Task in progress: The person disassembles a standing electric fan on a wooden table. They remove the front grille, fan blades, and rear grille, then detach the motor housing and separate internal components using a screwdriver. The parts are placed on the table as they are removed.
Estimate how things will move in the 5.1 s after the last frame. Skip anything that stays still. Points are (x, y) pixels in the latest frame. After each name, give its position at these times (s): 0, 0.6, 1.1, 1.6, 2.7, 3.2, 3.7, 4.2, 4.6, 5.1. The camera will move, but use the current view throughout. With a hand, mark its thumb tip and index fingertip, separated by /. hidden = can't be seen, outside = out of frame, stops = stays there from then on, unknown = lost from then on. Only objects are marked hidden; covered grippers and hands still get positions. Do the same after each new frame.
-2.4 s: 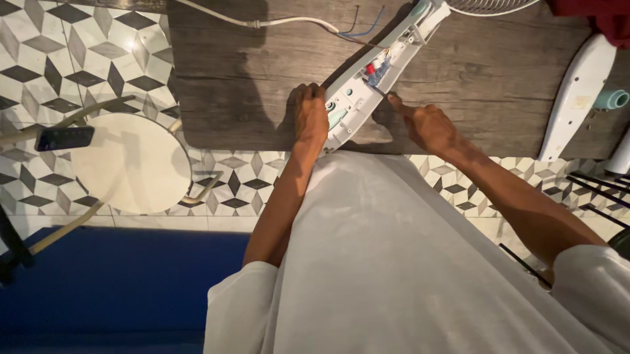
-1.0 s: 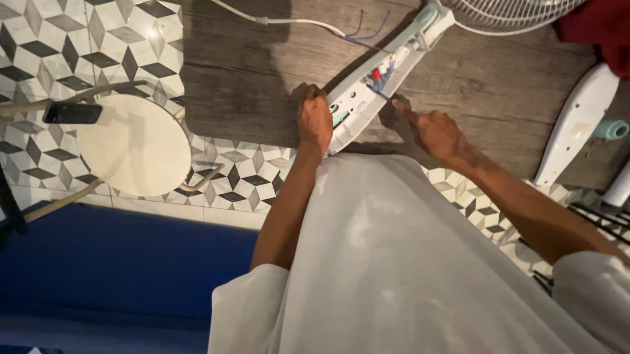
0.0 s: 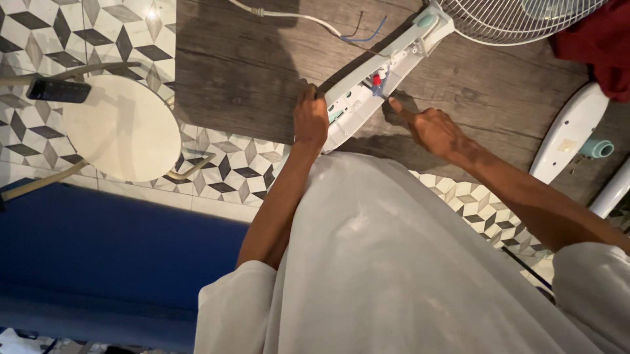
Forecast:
white fan neck housing: (366, 94) (365, 87) (361, 81) (359, 80) (374, 81) (372, 82) (368, 82) (370, 82) (360, 79) (363, 85)
red-handled screwdriver: (411, 118) (414, 113) (418, 104) (417, 107) (415, 114) (414, 115) (415, 109) (415, 132) (412, 135) (396, 144)
left hand: (320, 103)/(321, 94) (352, 92)/(342, 67) (343, 70)/(343, 64) (342, 73)/(344, 66) (355, 69)/(353, 56) (353, 70)/(352, 59) (346, 77)/(348, 64) (345, 87)/(347, 66) (325, 100)/(327, 74) (322, 106)/(319, 92)
right hand: (417, 128)/(394, 98) (417, 121)/(394, 88) (421, 115)/(397, 82) (420, 114)/(393, 86) (410, 117)/(398, 93) (408, 118)/(396, 96) (412, 115)/(395, 89) (408, 133)/(396, 108) (403, 137)/(395, 109) (384, 144)/(372, 121)

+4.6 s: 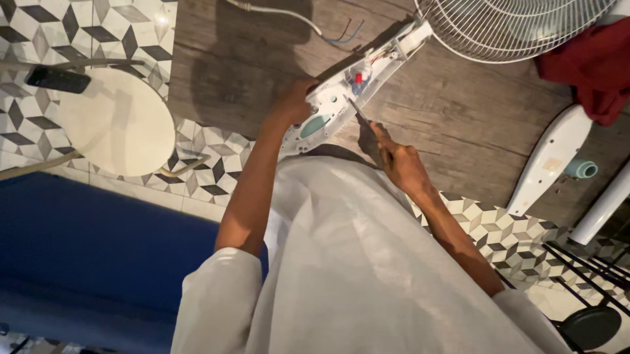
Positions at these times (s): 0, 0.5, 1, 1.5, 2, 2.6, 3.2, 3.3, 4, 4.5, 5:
white fan neck housing: (346, 90) (350, 96) (353, 102) (352, 103) (351, 103) (349, 103) (350, 95) (348, 95) (352, 103) stops
red-handled screwdriver: (390, 148) (374, 155) (368, 149) (366, 152) (364, 152) (360, 154) (372, 134) (375, 131) (377, 149) (374, 152) (367, 155)
mint oval button panel: (313, 126) (319, 125) (321, 126) (319, 126) (320, 126) (317, 129) (319, 122) (317, 122) (322, 119) stops
left hand: (312, 109)/(315, 84) (309, 114)/(306, 100) (305, 112)/(309, 101) (306, 112)/(308, 101) (303, 107)/(308, 103) (303, 105)/(306, 103) (308, 104)/(306, 92) (311, 109)/(306, 98) stops
right hand: (382, 148)/(375, 121) (363, 154)/(352, 131) (357, 150)/(340, 121) (355, 153)/(340, 126) (364, 160)/(341, 127) (359, 154)/(339, 124) (352, 131)/(339, 114) (354, 127)/(340, 110) (361, 151)/(348, 128) (365, 159)/(345, 126) (354, 158)/(342, 124)

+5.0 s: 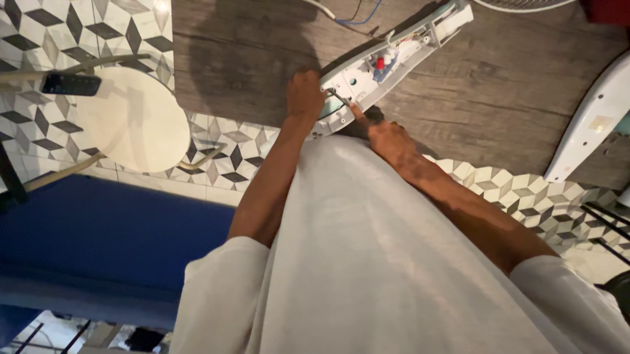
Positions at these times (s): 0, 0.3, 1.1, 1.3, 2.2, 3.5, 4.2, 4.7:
white fan neck housing: (365, 78) (367, 83) (370, 86) (379, 82) (351, 78) outside stops
red-handled screwdriver: (384, 136) (366, 124) (434, 160) (477, 142) (486, 61) (491, 68) stops
mint oval button panel: (332, 104) (335, 58) (335, 58) (335, 58) (335, 58) (312, 79) (406, 104) (582, 106)
left hand: (326, 90)/(317, 81) (317, 82)/(317, 80) (336, 111)/(330, 72) (351, 124)/(342, 67) (332, 144)/(325, 149) (298, 114)/(293, 92) (412, 68)/(404, 74) (479, 113)/(481, 99)
right hand: (371, 138)/(354, 102) (355, 120)/(337, 91) (435, 160)/(426, 147) (481, 138)/(484, 120) (469, 87)/(478, 66) outside (426, 129)/(448, 88) (590, 125)/outside

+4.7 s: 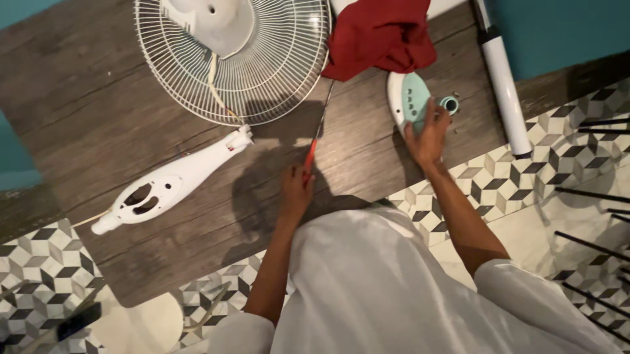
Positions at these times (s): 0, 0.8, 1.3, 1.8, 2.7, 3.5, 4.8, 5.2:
white fan neck housing: (175, 182) (172, 192) (185, 214) (157, 224) stops
red-handled screwdriver: (316, 140) (316, 140) (304, 141) (327, 144) (297, 148) stops
mint oval button panel: (417, 100) (392, 104) stops
fan motor head with white wire grille: (232, 34) (232, 34) (232, 34) (214, 33) (213, 42) (180, 34) (229, 67) (202, 78)
translucent mint fan blades: (236, 41) (236, 41) (236, 41) (205, 41) (211, 49) (191, 26) (242, 76) (212, 85)
black round blade cap: hidden hidden hidden hidden hidden (157, 18) (249, 75) (213, 84)
left hand: (313, 177)/(305, 169) (240, 154)/(214, 135) (221, 151)/(190, 140) outside outside (63, 46)/(82, 29) (131, 61)/(107, 22) (88, 76)/(60, 48)
right hand: (408, 124)/(433, 99) (322, 171)/(315, 149) (286, 162)/(290, 141) (322, 153)/(323, 141) (285, 63)/(289, 61) (59, 94)/(25, 46) (241, 88)/(251, 60) (211, 98)/(211, 67)

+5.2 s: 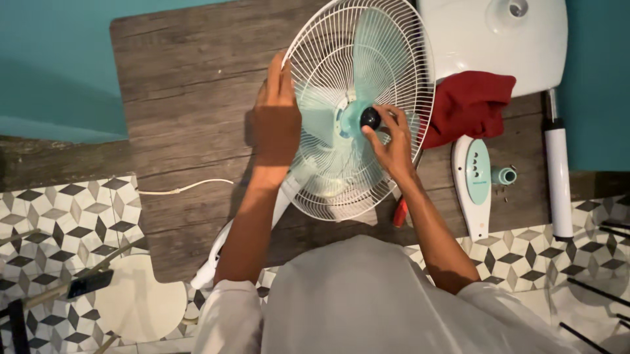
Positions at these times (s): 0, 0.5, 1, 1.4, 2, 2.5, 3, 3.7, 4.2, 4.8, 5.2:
fan motor head with white wire grille: (354, 110) (326, 124) (327, 118) stops
translucent mint fan blades: (358, 118) (326, 147) (328, 145) (326, 144) (324, 139) (323, 144) (324, 149) (327, 149) (380, 193) (504, 197) (536, 178)
black round blade cap: (370, 119) (327, 158) (328, 160) (319, 164) (309, 167) (317, 164) (317, 172) (358, 171) (405, 194) (533, 186) (564, 174)
left hand: (291, 88)/(286, 62) (295, 145)/(284, 130) (312, 175)/(309, 146) (313, 189)/(303, 149) (307, 182)/(295, 153) (309, 182)/(295, 156) (312, 180)/(296, 157) (320, 162)/(309, 161) (384, 206)/(372, 203) (520, 199)/(514, 190) (551, 186)/(550, 168)
right hand: (362, 130)/(376, 105) (317, 160)/(341, 148) (325, 168)/(336, 150) (315, 170)/(331, 155) (312, 170)/(331, 165) (323, 171)/(333, 170) (313, 176)/(326, 157) (350, 182)/(361, 157) (398, 202)/(409, 178) (517, 192)/(537, 173) (543, 174)/(570, 165)

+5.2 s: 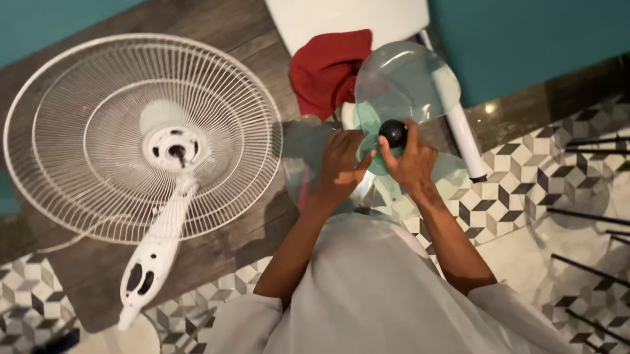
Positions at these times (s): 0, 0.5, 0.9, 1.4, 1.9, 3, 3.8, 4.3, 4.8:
fan motor head with white wire grille: (157, 141) (157, 141) (157, 141) (157, 141) (157, 141) (157, 141) (184, 111) (197, 102) (198, 102)
translucent mint fan blades: (379, 143) (410, 72) outside outside outside outside stops
black round blade cap: (393, 133) (428, 43) outside outside outside outside stops
left hand: (373, 152)/(364, 133) (380, 127)/(375, 112) (355, 42)/(357, 30) outside outside (284, 150)/(282, 148) (66, 151)/(26, 150) (84, 115)/(15, 81) (78, 111)/(31, 76)
right hand: (380, 138)/(403, 121) (415, 50)/(441, 31) outside outside outside (313, 148)/(307, 131) (170, 134)/(194, 111) (171, 133)/(185, 103) (174, 134)/(185, 106)

